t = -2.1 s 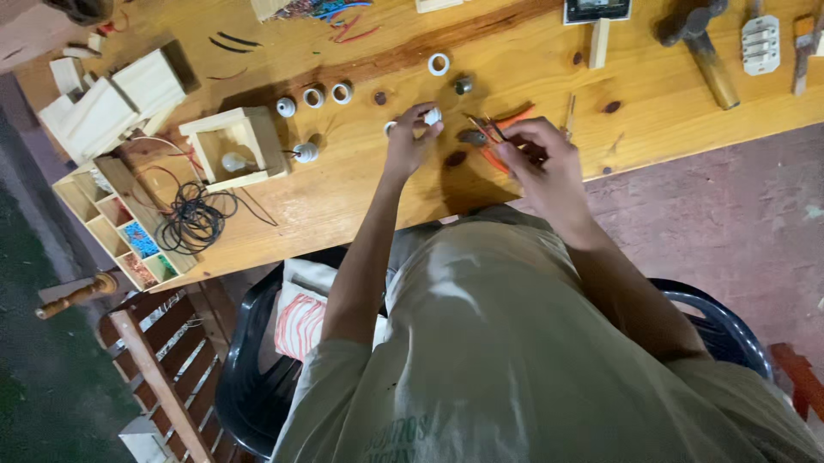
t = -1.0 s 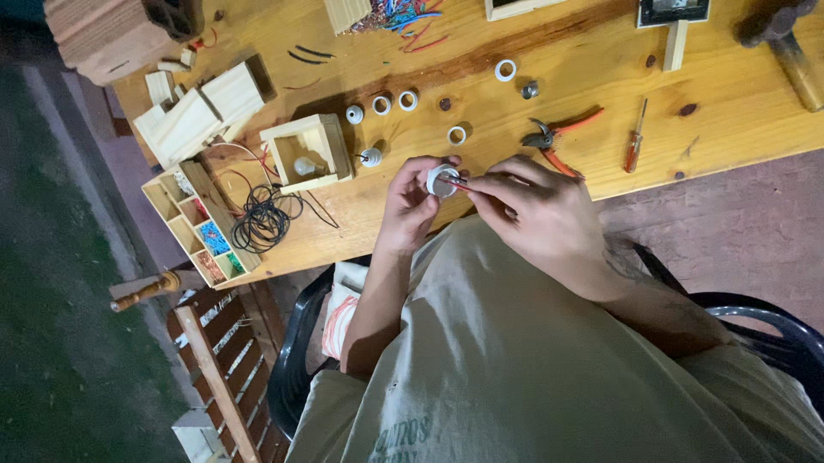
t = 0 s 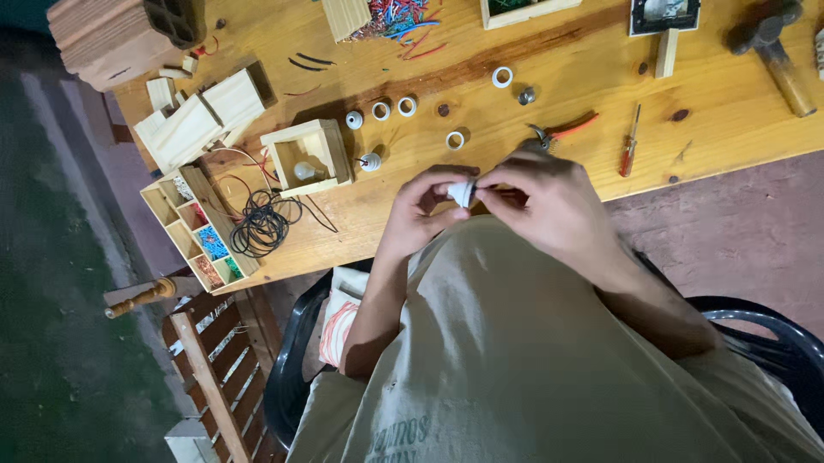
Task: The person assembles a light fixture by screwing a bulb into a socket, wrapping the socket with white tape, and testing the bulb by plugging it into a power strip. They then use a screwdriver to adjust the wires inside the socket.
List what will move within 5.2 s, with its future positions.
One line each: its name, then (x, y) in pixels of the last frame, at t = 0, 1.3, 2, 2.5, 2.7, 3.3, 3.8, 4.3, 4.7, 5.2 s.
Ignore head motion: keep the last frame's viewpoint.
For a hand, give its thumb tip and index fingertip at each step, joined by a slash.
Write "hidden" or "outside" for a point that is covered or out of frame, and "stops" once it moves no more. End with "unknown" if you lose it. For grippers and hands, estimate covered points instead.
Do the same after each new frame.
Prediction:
white socket cap: (460, 193) (465, 192) (459, 196) (467, 222) (465, 226) (468, 230) (465, 231) (474, 242) (467, 252) (482, 250)
threaded metal socket core with red and black wires: (480, 192) (502, 198) (482, 198) (485, 228) (483, 235) (482, 236) (482, 233) (488, 247) (483, 258) (495, 266)
left hand: (472, 215)/(465, 176) (481, 212)/(470, 172) (479, 219)/(465, 175) (485, 236)/(472, 196) (484, 246)/(473, 206) (481, 250)/(472, 207) (481, 251)/(470, 208) (480, 264)/(481, 220) (474, 269)/(484, 227) (479, 263)/(484, 246)
right hand: (488, 182)/(487, 189) (497, 210)/(488, 185) (492, 213)/(481, 181) (491, 235)/(477, 211) (489, 244)/(476, 227) (485, 235)/(480, 217) (482, 238)/(483, 216) (501, 258)/(479, 227) (496, 271)/(476, 243) (491, 288)/(483, 220)

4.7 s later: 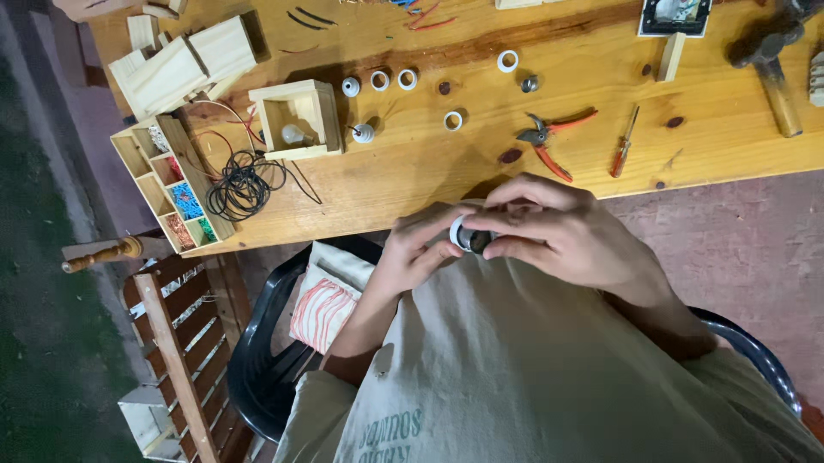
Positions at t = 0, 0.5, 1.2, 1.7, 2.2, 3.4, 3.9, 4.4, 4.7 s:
white socket cap: (458, 233) (475, 230) (488, 240) (486, 219) (472, 218) (529, 194) (542, 194) (525, 180) (519, 171)
threaded metal socket core with red and black wires: (475, 238) (487, 247) (490, 258) (488, 237) (472, 209) (516, 199) (522, 203) (508, 191) (513, 177)
left hand: (464, 250)/(478, 209) (470, 244)/(477, 227) (485, 268)/(479, 232) (490, 261)/(477, 205) (489, 242)/(478, 186) (515, 210)/(504, 191) (534, 212)/(522, 186) (516, 196)/(508, 175) (510, 181)/(507, 160)
right hand: (486, 253)/(469, 222) (479, 269)/(480, 198) (494, 243)/(500, 232) (489, 227)/(496, 201) (508, 245)/(493, 169) (535, 191)/(539, 162) (539, 221)/(534, 178) (520, 202)/(516, 165) (520, 182)/(516, 152)

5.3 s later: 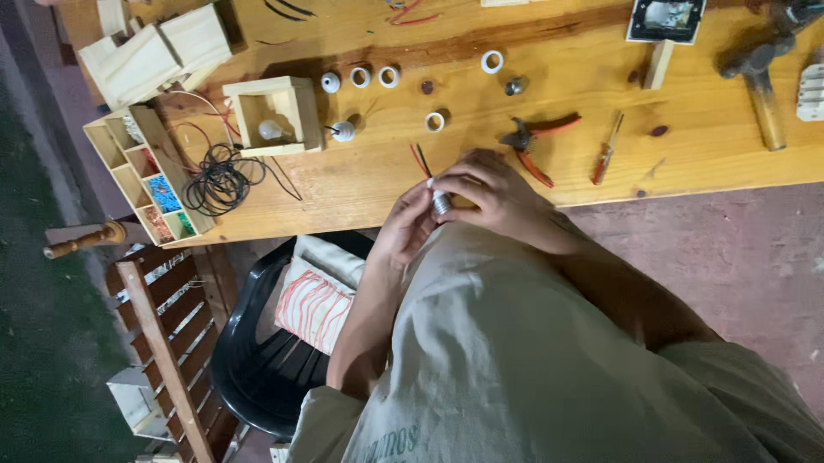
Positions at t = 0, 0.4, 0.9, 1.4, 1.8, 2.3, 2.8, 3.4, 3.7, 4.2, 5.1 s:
white socket cap: (433, 188) (355, 178) (345, 169) (376, 184) (393, 195) (377, 197) (386, 199) (399, 208) (391, 196) (401, 208) (440, 207)
threaded metal socket core with red and black wires: (442, 202) (373, 179) (366, 171) (400, 185) (408, 193) (404, 199) (409, 200) (421, 208) (411, 199) (424, 207) (465, 208)
white threaded socket ring: (435, 121) (435, 121) (415, 170) (423, 191) (416, 196) (435, 205) (423, 208) (420, 211) (409, 205) (422, 210) (465, 212)
left hand: (430, 189)/(446, 178) (358, 188)/(368, 165) (348, 182)/(352, 154) (390, 206)/(382, 160) (408, 219)/(397, 171) (394, 217)/(389, 172) (400, 221)/(393, 175) (422, 233)/(408, 184) (405, 214)/(399, 180) (421, 228)/(406, 187) (456, 227)/(437, 185)
right hand: (437, 215)/(436, 177) (442, 143)/(438, 103) (407, 189)/(408, 152) (420, 221)/(424, 174) (414, 220)/(416, 176) (421, 232)/(427, 184) (413, 227)/(423, 188) (423, 221)/(432, 204) (413, 221)/(405, 203) (426, 211)/(437, 225) (455, 234)/(459, 193)

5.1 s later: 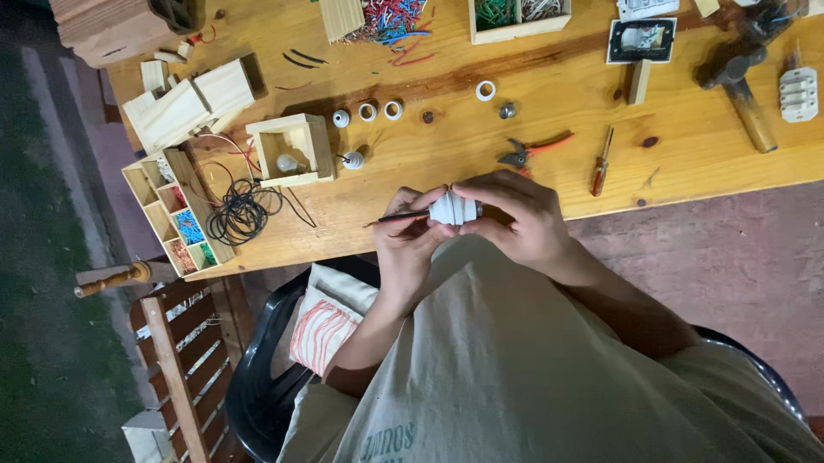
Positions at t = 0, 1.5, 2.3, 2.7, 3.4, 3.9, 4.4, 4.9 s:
white socket cap: (442, 210) (490, 216) (419, 203) (390, 204) (388, 180) (403, 188) (409, 193) (403, 187)
threaded metal socket core with red and black wires: (465, 208) (501, 209) (441, 192) (415, 193) (418, 174) (434, 185) (437, 189) (429, 182)
white threaded socket ring: (463, 208) (508, 206) (432, 197) (406, 197) (407, 176) (424, 186) (429, 191) (422, 183)
white flared socket sleeve: (485, 90) (485, 90) (477, 94) (447, 124) (442, 161) (432, 182) (439, 185) (428, 176)
left hand: (458, 227)/(437, 189) (505, 226)/(479, 195) (431, 216)/(416, 189) (396, 213)/(391, 185) (397, 192)/(395, 159) (417, 203)/(408, 168) (428, 207)/(417, 173) (418, 199)/(407, 168)
right hand: (456, 229)/(456, 189) (508, 196)/(510, 206) (476, 105)/(476, 77) (444, 135)/(439, 113) (442, 174)/(443, 139) (425, 197)/(429, 167) (436, 201)/(436, 160) (437, 193)/(423, 149)

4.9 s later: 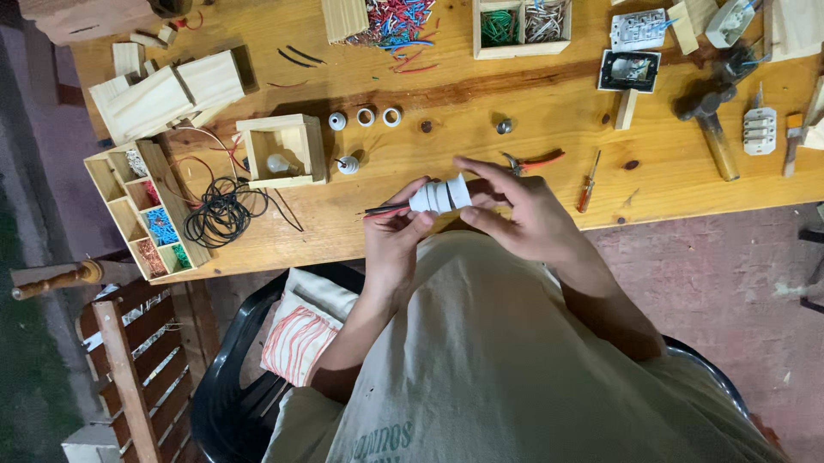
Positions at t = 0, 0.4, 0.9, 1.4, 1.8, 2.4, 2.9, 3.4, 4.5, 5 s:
white socket cap: (420, 199) (428, 203) (429, 201) (446, 205) (454, 205) (474, 207) (481, 225) (469, 220) (330, 249) (236, 246)
threaded metal socket core with red and black wires: (447, 195) (455, 202) (456, 200) (472, 205) (480, 202) (498, 204) (506, 219) (495, 216) (347, 239) (252, 235)
white threaded socket ring: (439, 197) (447, 204) (450, 200) (466, 205) (474, 202) (491, 204) (498, 220) (486, 217) (341, 242) (246, 239)
white flared socket sleeve: (458, 193) (468, 200) (472, 198) (494, 208) (508, 203) (543, 210) (548, 224) (529, 223) (350, 238) (237, 232)
left hand: (437, 213)/(423, 180) (446, 220)/(434, 186) (443, 214)/(431, 181) (459, 220)/(446, 186) (475, 221)/(458, 184) (494, 222)/(477, 189) (506, 239)/(482, 202) (493, 238)/(477, 202) (354, 251)/(333, 233) (256, 249)/(227, 234)
right hand: (466, 210)/(454, 165) (465, 210)/(473, 204) (474, 214)/(474, 183) (488, 208)/(493, 198) (501, 211)/(496, 188) (541, 207)/(527, 191) (544, 224)/(534, 195) (536, 214)/(524, 220) (384, 206)/(378, 180) (293, 168)/(300, 157)

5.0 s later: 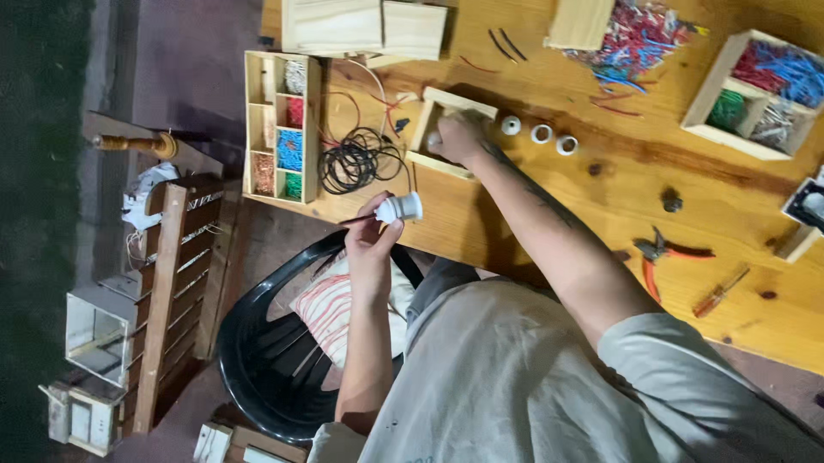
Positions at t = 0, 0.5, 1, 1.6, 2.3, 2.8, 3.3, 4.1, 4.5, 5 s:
white socket cap: (385, 211) (392, 203) (502, 216) (567, 229) (581, 241) (586, 236) (570, 227) (572, 226) (580, 234) (575, 233)
threaded metal socket core with red and black wires: (404, 207) (412, 203) (526, 224) (591, 241) (609, 248) (612, 245) (596, 236) (599, 232) (606, 242) (600, 242)
white threaded socket ring: (398, 208) (406, 202) (516, 220) (581, 236) (598, 244) (603, 240) (587, 233) (589, 229) (597, 238) (591, 238)
white flared socket sleeve: (412, 206) (421, 203) (531, 227) (597, 244) (618, 250) (621, 247) (604, 238) (606, 234) (616, 245) (610, 245)
white light bulb: (436, 138) (441, 122) (617, 259) (721, 306) (719, 288) (708, 284) (727, 292) (719, 281) (704, 282) (696, 283)
left hand: (403, 222)/(382, 195) (404, 213)/(395, 186) (509, 232)/(514, 195) (573, 247)/(574, 227) (598, 259)/(587, 224) (601, 255)/(591, 219) (582, 246)/(573, 215) (582, 238)/(576, 222) (593, 252)/(586, 230) (587, 251)/(579, 226)
right hand: (432, 143)/(441, 134) (429, 142)/(440, 117) (582, 277)/(621, 241) (732, 321)/(714, 265) (705, 296)/(712, 264) (708, 288)/(707, 279) (695, 300)/(738, 264) (694, 305)/(729, 262) (738, 279)/(701, 297) (721, 279)/(705, 306)

